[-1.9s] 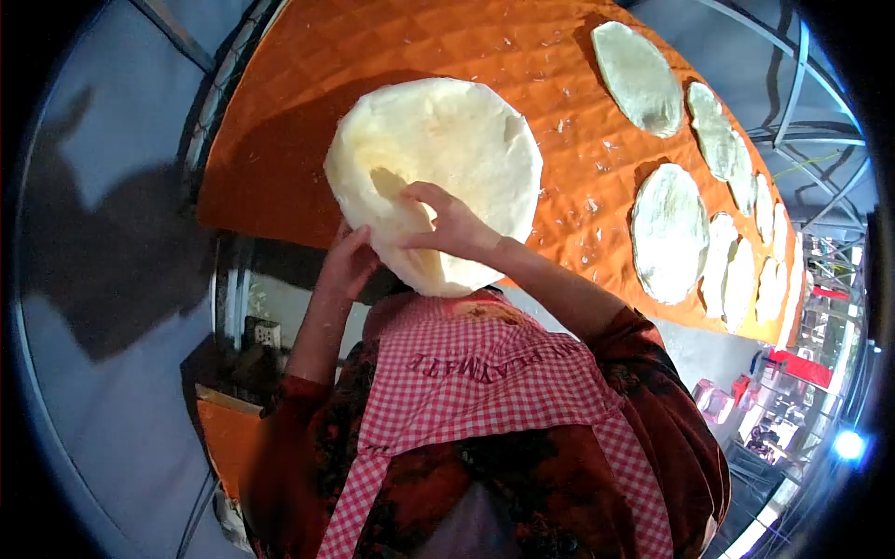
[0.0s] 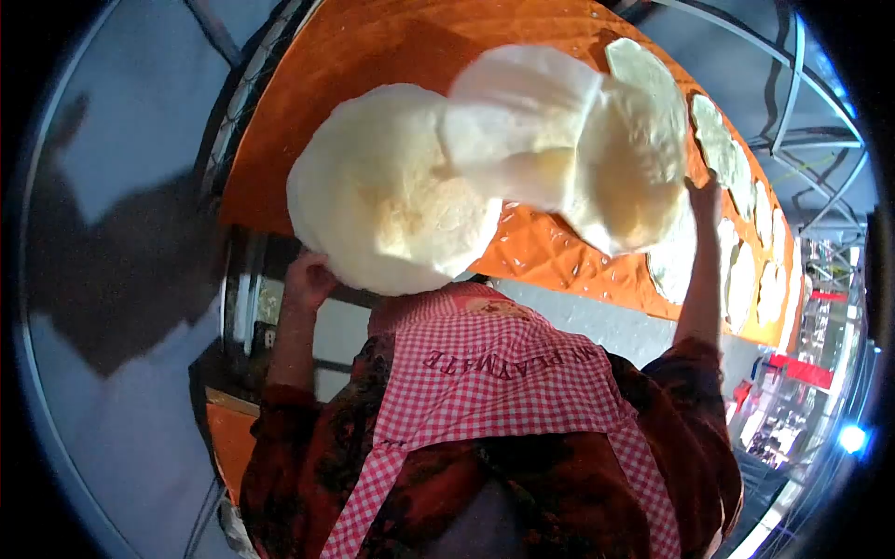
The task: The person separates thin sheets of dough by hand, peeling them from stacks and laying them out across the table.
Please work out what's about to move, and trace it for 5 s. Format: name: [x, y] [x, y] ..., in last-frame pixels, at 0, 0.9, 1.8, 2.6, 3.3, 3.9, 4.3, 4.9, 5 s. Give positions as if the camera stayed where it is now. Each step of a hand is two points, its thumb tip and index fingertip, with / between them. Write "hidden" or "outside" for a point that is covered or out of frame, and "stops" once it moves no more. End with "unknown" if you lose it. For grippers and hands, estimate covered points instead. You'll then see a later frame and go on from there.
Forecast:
stack of round dough sheets: [392, 191] [402, 188] [393, 180] [362, 200] [388, 184] [365, 193] [363, 194] [258, 241] [220, 267]
round dough sheets: [594, 147] [613, 157] [602, 167] stops
round dough sheets: hidden hidden hidden [487, 16] [510, 22] stops
round dough sheets: hidden hidden hidden hidden hidden hidden hidden [364, 132] [387, 118]
left hand: [318, 253]/[329, 228] [334, 253]/[341, 238] [375, 225]/[349, 199] [304, 271]/[296, 253] [356, 195]/[348, 191] [338, 222]/[329, 206] [328, 224]/[329, 210] [218, 297]/[208, 279] [164, 312]/[158, 290]
right hand: [678, 168]/[689, 157] [661, 186]/[659, 191] [394, 208]/[386, 209] outside [370, 218]/[367, 182] [359, 229]/[348, 211] [354, 222]/[343, 214] [409, 93]/[403, 87] [474, 93]/[469, 83]

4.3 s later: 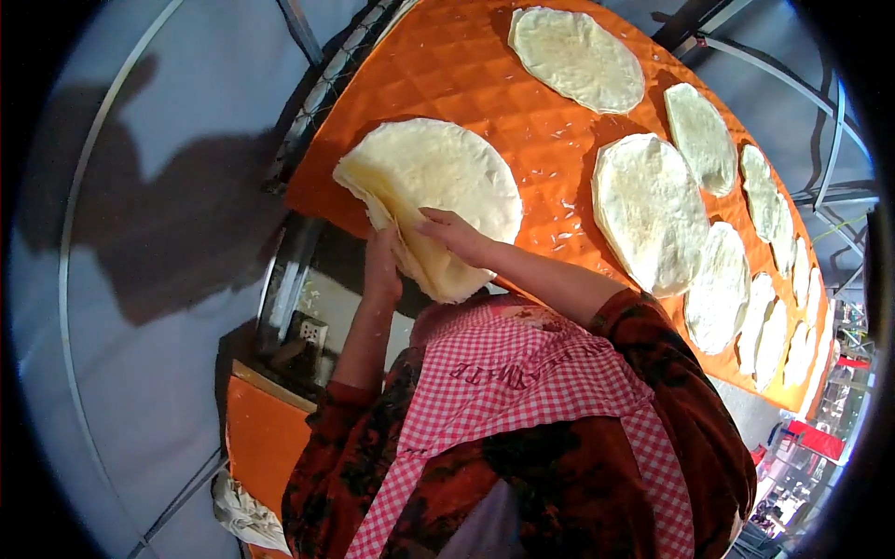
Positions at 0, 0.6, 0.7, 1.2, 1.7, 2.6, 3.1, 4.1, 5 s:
stack of round dough sheets: [431, 203] [320, 230] [282, 246] [255, 60] hidden hidden hidden hidden hidden
round dough sheets: hidden [439, 146] [460, 137] [514, 150] [514, 150] hidden hidden hidden hidden
stack of round dough sheets: hidden hidden hidden hidden [807, 360] [807, 360] [807, 360] [814, 362] [807, 382]
left hand: [395, 225]/[395, 212] [271, 274]/[264, 256] [219, 274]/[215, 254] [327, 50]/[329, 23] [634, 240]/[648, 220] [768, 416]/[770, 415] [781, 408]/[788, 401] [798, 404]/[800, 401] [806, 386]/[807, 384]
right hand: [418, 227]/[408, 218] [488, 116]/[482, 110] [544, 124]/[540, 115] [567, 250]/[581, 219] [628, 423]/[630, 422] [691, 475]/[690, 476] [753, 455]/[752, 456] [820, 371]/[821, 367] [809, 392]/[806, 387]

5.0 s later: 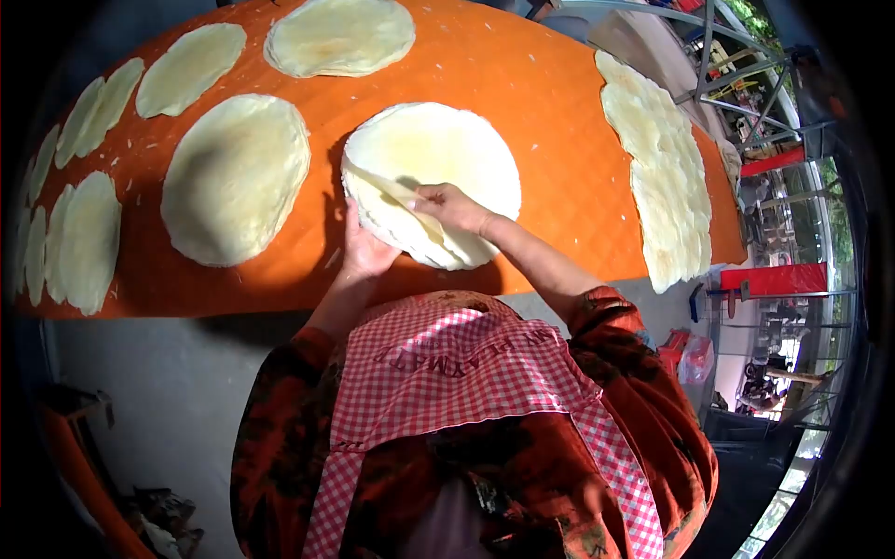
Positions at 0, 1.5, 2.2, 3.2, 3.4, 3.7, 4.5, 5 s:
stack of round dough sheets: [432, 182] [418, 190] [423, 182] [401, 193] [432, 165] [495, 43] [504, 38] [504, 38]
round dough sheets: hidden [557, 135] [567, 179] stops
left hand: [356, 200]/[395, 188] [359, 226]/[372, 216] [390, 225]/[388, 201] [365, 214]/[363, 205] [374, 163]/[383, 160] [368, 163]/[364, 156] [378, 177]/[370, 162] [378, 175]/[370, 160]
right hand: [409, 207]/[408, 200] [639, 157]/[638, 159] [419, 219]/[415, 200] [498, 163]/[497, 133] [432, 190]/[418, 152] [563, 18]/[559, 12] [528, 109]/[534, 101] [558, 74]/[558, 75]

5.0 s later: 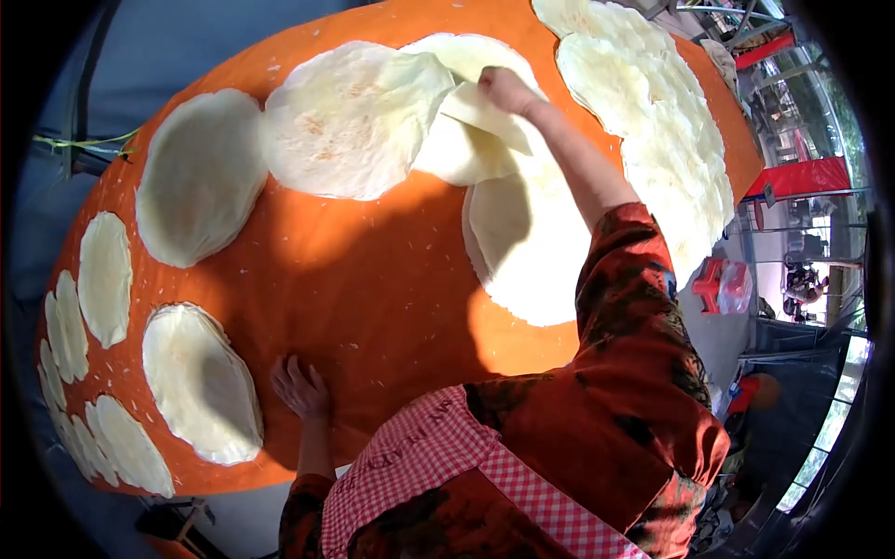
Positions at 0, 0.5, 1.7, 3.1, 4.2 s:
stack of round dough sheets: [352, 120] [352, 120] [361, 39] [383, 44] [383, 44]
round dough sheets: hidden hidden hidden [633, 159] [573, 239]
left hand: [309, 368]/[293, 357] [308, 370]/[292, 360] [310, 369]/[293, 359] [311, 377]/[294, 367] [254, 464]/[252, 455]
right hand: [481, 87]/[482, 85] outside outside [663, 152]/[667, 154] [256, 256]/[271, 250]

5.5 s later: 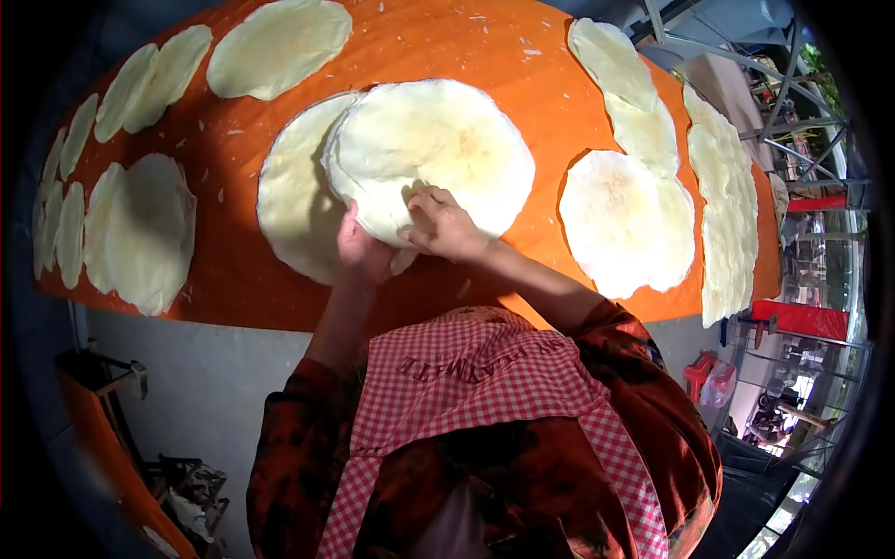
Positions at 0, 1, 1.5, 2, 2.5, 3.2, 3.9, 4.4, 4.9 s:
stack of round dough sheets: [431, 161] [429, 156] [397, 182] [400, 181] [413, 175] [389, 198] [407, 177] stops
round dough sheets: hidden hidden [640, 172] [625, 261] [627, 271] stops
round dough sheets: hidden hidden hidden hidden hidden [505, 116] [596, 151] stops
left hand: [349, 204]/[386, 184] [390, 219]/[387, 200] [342, 237]/[343, 225] [337, 235]/[353, 218] [349, 224]/[366, 216] [333, 236]/[348, 224] [349, 220]/[364, 211] [362, 210]/[364, 199] [373, 210]/[369, 196]
right hand: [409, 233]/[413, 202] [411, 236]/[409, 226] [704, 240]/[702, 238] [640, 324]/[640, 326] [391, 238]/[402, 204] [577, 125]/[581, 131] [369, 227]/[372, 204] [385, 218]/[381, 208] [387, 216]/[385, 205]

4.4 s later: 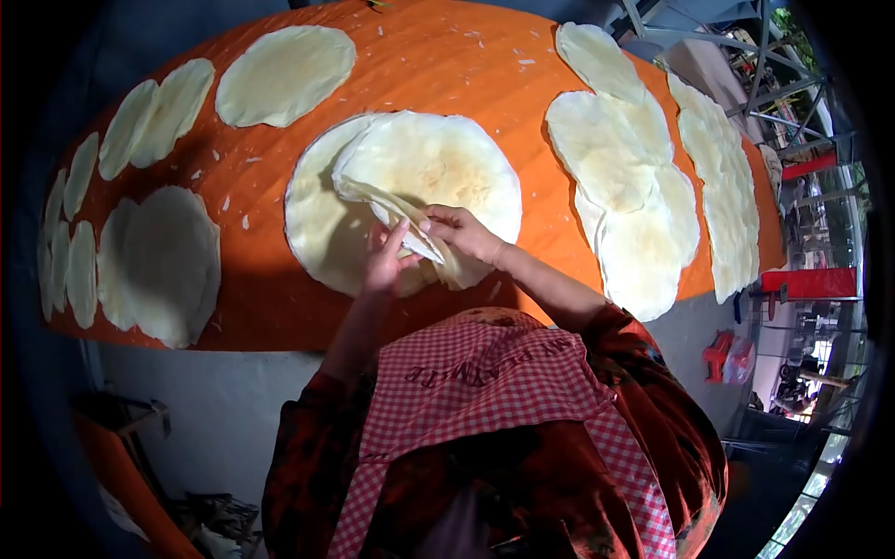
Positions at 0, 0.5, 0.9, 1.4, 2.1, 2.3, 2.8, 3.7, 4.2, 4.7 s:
stack of round dough sheets: [431, 190] [430, 184] [431, 184] [431, 185] [426, 187] [426, 186] [428, 189] [427, 201] [451, 179] [557, 52]
round dough sheets: hidden hidden hidden hidden hidden hidden hidden outside [580, 29] hidden
left hand: [401, 221]/[398, 212] [411, 221]/[403, 208] [408, 225]/[405, 211] [365, 194]/[369, 189] [376, 197]/[375, 189] [381, 191]/[373, 178] [371, 178]/[368, 175] [358, 241]/[350, 228] [384, 221]/[378, 213] [342, 244]/[346, 241]
right hand: [424, 226]/[416, 218] [425, 225]/[419, 216] [436, 226]/[431, 202] [392, 203]/[396, 188] [362, 173]/[372, 183] [363, 171]/[374, 182] [372, 163]/[370, 168] [617, 5]/[615, 9] [452, 224]/[443, 194] [625, 55]/[620, 48]

